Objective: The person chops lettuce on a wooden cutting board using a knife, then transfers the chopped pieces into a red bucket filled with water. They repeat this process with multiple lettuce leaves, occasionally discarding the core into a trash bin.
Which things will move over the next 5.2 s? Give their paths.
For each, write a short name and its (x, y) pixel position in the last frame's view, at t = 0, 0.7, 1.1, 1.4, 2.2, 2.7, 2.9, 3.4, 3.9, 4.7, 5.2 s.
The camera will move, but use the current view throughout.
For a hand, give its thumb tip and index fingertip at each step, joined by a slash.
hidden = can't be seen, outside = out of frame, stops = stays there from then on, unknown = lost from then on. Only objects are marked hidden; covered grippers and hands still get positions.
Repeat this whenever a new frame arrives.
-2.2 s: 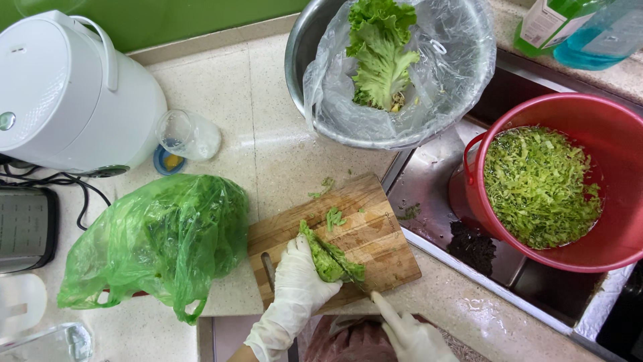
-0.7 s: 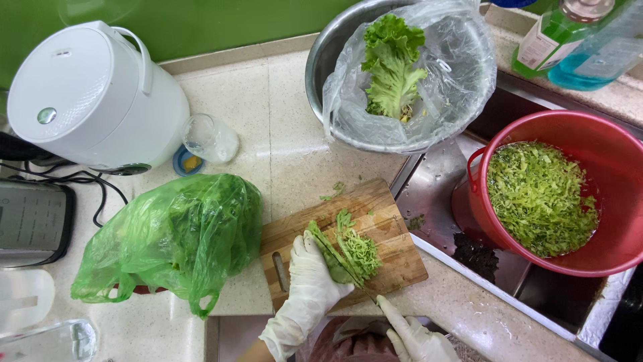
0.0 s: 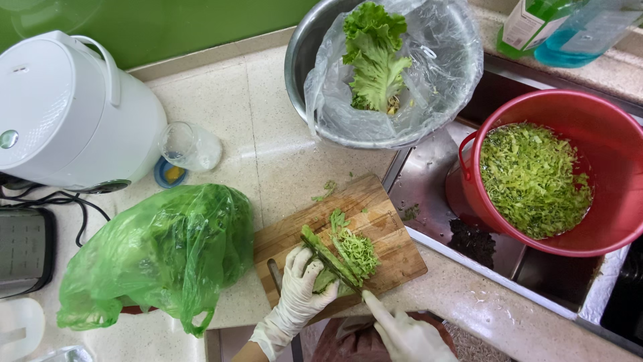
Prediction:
kitchen knife with dark blade: (344, 274) (347, 260) (346, 280) (342, 270) (349, 282) (342, 273) (338, 268) (347, 279) (346, 282) stops
left hand: (334, 283)/(320, 262) (334, 282)/(316, 264) (334, 282)/(324, 265) (334, 282)/(321, 265) (328, 283)/(318, 270) (328, 285)/(317, 271) (328, 284)/(317, 272) (324, 291)/(319, 272) (325, 291)/(319, 270) (322, 291)/(317, 273) (319, 291)/(318, 274)
right hand: (382, 330)/(372, 291) (381, 315)/(375, 281) (386, 335)/(374, 297) (372, 317)/(363, 282) (391, 335)/(379, 297) (376, 323)/(367, 288) (369, 317)/(362, 284) (393, 336)/(381, 298) (382, 337)/(372, 298) (388, 342)/(378, 302) (379, 337)/(369, 299)

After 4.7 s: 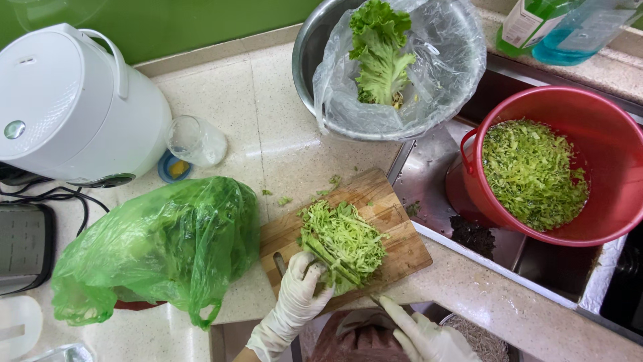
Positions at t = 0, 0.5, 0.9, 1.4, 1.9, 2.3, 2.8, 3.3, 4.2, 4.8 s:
kitchen knife with dark blade: (352, 278) (350, 278) (348, 267) (343, 280) (342, 265) (350, 284) (348, 279) (349, 260) (343, 268) (347, 261)
right hand: (396, 334)/(385, 294) (386, 330)/(375, 292) (377, 304)/(370, 275) (388, 335)/(377, 294) (377, 313)/(370, 281) (389, 339)/(378, 298) (384, 330)/(374, 292) (382, 304)/(374, 275) (378, 321)/(367, 286) (388, 324)/(383, 287)

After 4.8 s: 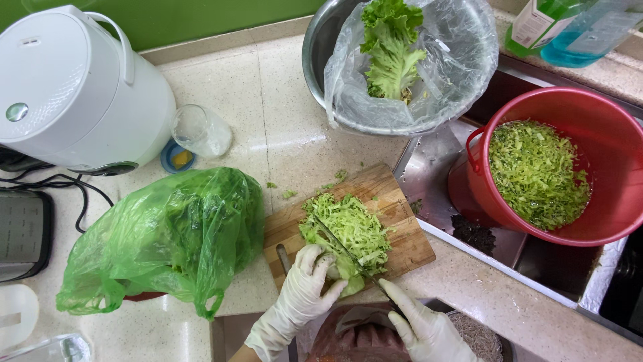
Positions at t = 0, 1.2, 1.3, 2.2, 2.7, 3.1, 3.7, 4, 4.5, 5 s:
kitchen knife with dark blade: (352, 255) (348, 256) (349, 253) (357, 271) (347, 255) (357, 254) (350, 265) (345, 261) (349, 265) (346, 260)
left hand: (343, 285)/(332, 256) (345, 288)/(331, 261) (349, 294)/(331, 260) (341, 282)/(337, 262) (343, 278)/(334, 261) (337, 276)/(336, 259) (333, 276)/(333, 260) stops
right hand: (392, 318)/(387, 281) (383, 296)/(374, 267) (384, 291)/(375, 263) (396, 326)/(387, 288) (380, 302)/(369, 268) (394, 306)/(386, 271) (385, 310)/(375, 274) (375, 299)/(366, 269) (387, 317)/(376, 278) (376, 305)/(368, 273)

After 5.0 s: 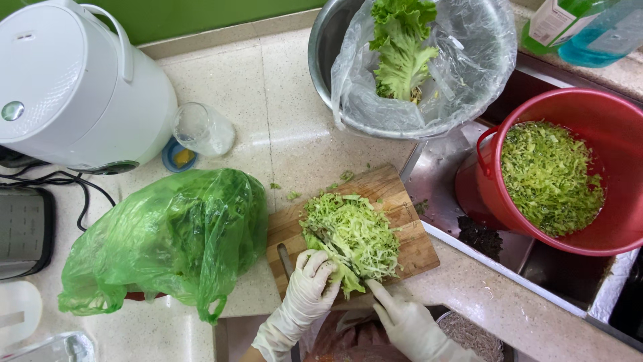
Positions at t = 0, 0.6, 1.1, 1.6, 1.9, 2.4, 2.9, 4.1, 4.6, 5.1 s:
kitchen knife with dark blade: (350, 265) (348, 272) (349, 266) (360, 277) (351, 269) (352, 265) (348, 272) (352, 274) (349, 273) (355, 274)
right hand: (380, 313)/(372, 280) (382, 322)/(373, 286) (377, 307)/(369, 279) (402, 328)/(390, 292) (386, 317)/(376, 282) (385, 310)/(376, 277) (381, 318)/(372, 283) (392, 327)/(381, 290) (377, 311)/(369, 280) (385, 310)/(374, 283)

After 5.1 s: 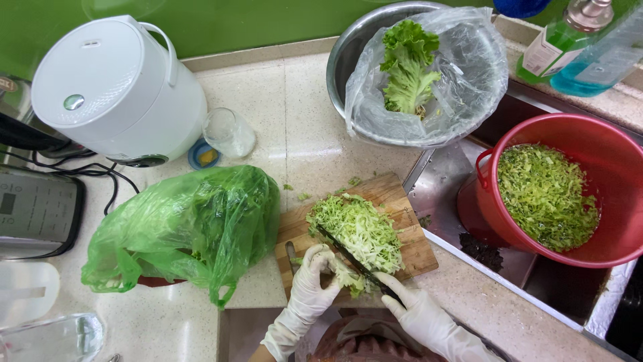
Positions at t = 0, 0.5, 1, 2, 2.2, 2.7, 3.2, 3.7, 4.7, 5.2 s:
kitchen knife with dark blade: (358, 265) (355, 265) (346, 278) (419, 244) (404, 247) (368, 248) (549, 233) outside (389, 232) (399, 233)
bunch of lettuce leaves: (356, 237) (358, 242) (358, 242) (358, 242) (363, 236) (352, 235) (472, 176) (544, 189) stops
pale lettuce core piece: (340, 271) (305, 224) (378, 81) (423, 118) stops
left hand: (340, 278)/(334, 260) (295, 241)/(290, 230) (392, 94)/(384, 77) (312, 193)/(311, 188) (358, 220)/(322, 189) (349, 212)/(332, 192) (524, 168)/(516, 126) (553, 178)/(548, 135) (342, 207)/(308, 183) (351, 179)/(338, 173)
right hand: (384, 300)/(376, 275) (387, 300)/(379, 274) (387, 299)/(376, 271) (430, 290)/(439, 262) (417, 289)/(424, 261) (372, 274)/(378, 252) (503, 266)/(519, 221) (619, 252)/(635, 225) (421, 268)/(416, 236) (424, 274)/(425, 244)

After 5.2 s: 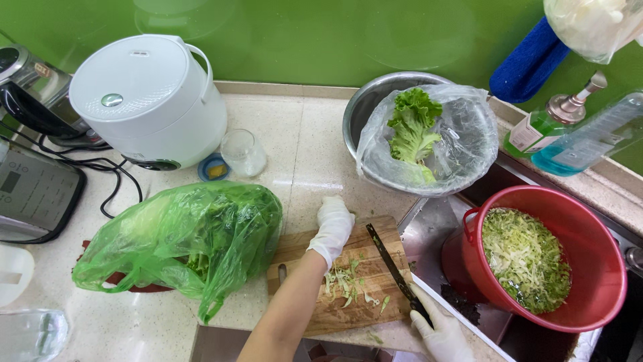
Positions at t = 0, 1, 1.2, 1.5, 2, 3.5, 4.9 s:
kitchen knife with dark blade: (395, 271) (381, 300) (423, 312) (614, 307) (419, 269) (362, 254) (362, 254)
green plastic bag: (186, 240) (186, 240) (186, 240) (186, 240) (186, 240) (218, 242) (377, 275)
whole head of lettuce: hidden hidden hidden hidden hidden (209, 238) (306, 217)
left hand: (351, 215)/(340, 207) (372, 270)/(356, 246) (407, 262)/(398, 237) (574, 252)/(573, 218) (414, 254)/(412, 233) (257, 251)/(229, 209) (263, 224)/(263, 203)
right hand: (411, 316)/(415, 287) (388, 346)/(386, 313) (416, 344)/(414, 307) (576, 354)/(599, 325) (432, 308)/(435, 272) (282, 218)/(292, 186) (498, 288)/(498, 281)

